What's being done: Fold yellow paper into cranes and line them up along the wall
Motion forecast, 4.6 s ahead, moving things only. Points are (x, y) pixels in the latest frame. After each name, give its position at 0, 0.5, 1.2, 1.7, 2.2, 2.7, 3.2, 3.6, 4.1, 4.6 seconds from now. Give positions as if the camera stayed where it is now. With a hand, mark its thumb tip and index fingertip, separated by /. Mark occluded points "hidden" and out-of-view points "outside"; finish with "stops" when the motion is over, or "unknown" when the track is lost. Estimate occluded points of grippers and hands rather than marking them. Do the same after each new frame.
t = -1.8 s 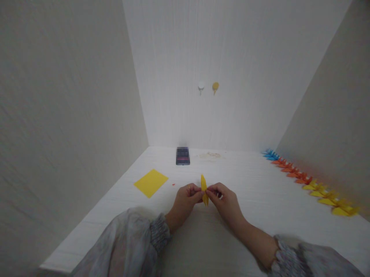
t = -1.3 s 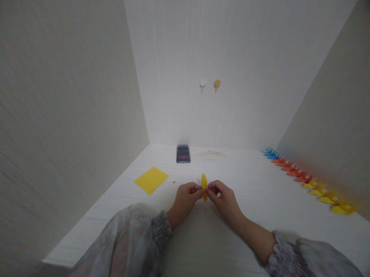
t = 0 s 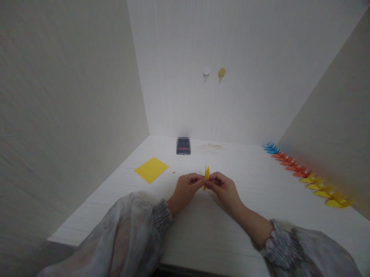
left hand: (206, 180)/(207, 182) (205, 179)/(208, 182) (206, 181)/(206, 183) (205, 181)/(206, 182) (206, 181)/(207, 181) (209, 181)/(205, 179) (204, 179)/(204, 178) (201, 179)/(203, 178) (203, 178)/(201, 171) (205, 180)/(206, 177)

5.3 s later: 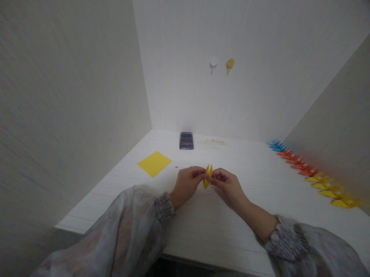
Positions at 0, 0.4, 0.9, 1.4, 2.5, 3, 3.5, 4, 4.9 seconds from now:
yellow paper crane: (208, 175) (208, 177) (208, 179) (208, 180) (210, 180) (210, 180) (211, 185) (208, 185) (208, 187)
left hand: (208, 175)/(208, 172) (207, 175)/(208, 176) (209, 177)/(209, 180) (209, 177)/(211, 181) (213, 180)/(213, 175) (212, 180)/(211, 176) (214, 186)/(213, 181) (211, 185)/(211, 180) (212, 180)/(210, 181)

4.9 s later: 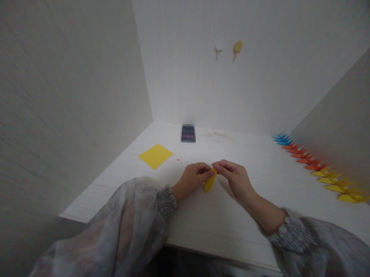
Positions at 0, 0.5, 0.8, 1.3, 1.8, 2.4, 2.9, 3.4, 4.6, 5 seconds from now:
yellow paper crane: (211, 179) (210, 179) (208, 175) (211, 175) (210, 173) (213, 174) (216, 173) (217, 175) (213, 174) (211, 174)
left hand: (216, 172)/(213, 174) (215, 171)/(212, 173) (212, 168)/(210, 171) (214, 169)/(213, 170) (211, 167)/(208, 165) (211, 167)/(213, 165) (216, 174)/(215, 167) (217, 177)/(214, 172) (213, 167)/(209, 167) (213, 167)/(207, 163)
right hand: (215, 166)/(213, 167) (214, 167)/(212, 165) (211, 169)/(212, 164) (214, 168)/(213, 168) (216, 176)/(208, 172) (216, 176)/(212, 171) (220, 171)/(213, 169) (221, 175)/(213, 172) (215, 168)/(216, 169) (213, 168)/(215, 170)

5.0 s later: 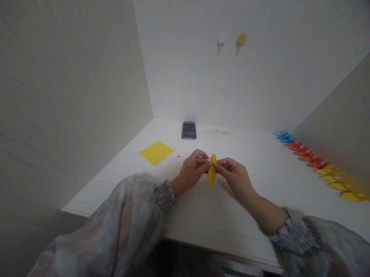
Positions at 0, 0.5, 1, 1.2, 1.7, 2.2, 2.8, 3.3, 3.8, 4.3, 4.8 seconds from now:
yellow paper crane: (212, 170) (213, 172) (214, 177) (213, 178) (211, 165) (214, 160) (211, 170) (216, 169) (215, 165) stops
left hand: (214, 164)/(208, 159) (218, 173)/(207, 160) (219, 176)/(210, 163) (221, 177)/(210, 164) (213, 162)/(211, 161) (216, 163)/(215, 165) (212, 162)/(210, 168) (217, 169)/(215, 172) (216, 171)/(217, 172) (217, 170)/(217, 173) (217, 168)/(216, 174)
right hand: (214, 165)/(216, 166) (215, 166)/(219, 158) (215, 166)/(215, 172) (219, 162)/(217, 172) (213, 167)/(212, 166) (217, 167)/(213, 165) (216, 179)/(209, 166) (221, 176)/(216, 174) (219, 168)/(218, 172) (218, 165)/(218, 171) (217, 165)/(218, 166)

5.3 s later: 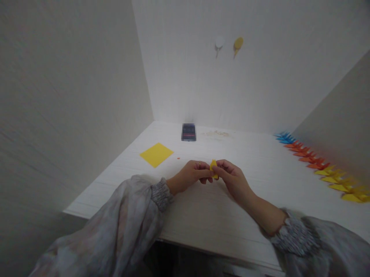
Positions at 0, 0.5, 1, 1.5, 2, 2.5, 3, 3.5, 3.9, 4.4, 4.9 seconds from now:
yellow paper crane: (214, 169) (214, 171) (215, 172) (209, 161) (212, 159) (212, 159) (211, 160) (214, 162) (214, 161) (214, 160) (210, 162)
left hand: (215, 173)/(215, 177) (218, 177)/(214, 179) (216, 179)/(213, 180) (214, 167)/(211, 165) (214, 167)/(211, 163) (214, 166)/(210, 164) (214, 168)/(210, 165) (213, 167)/(210, 165) (213, 164)/(211, 163) (213, 164)/(213, 163) (213, 168)/(210, 162)
right hand: (214, 168)/(213, 168) (214, 165)/(215, 173) (220, 161)/(217, 172) (214, 164)/(212, 167) stops

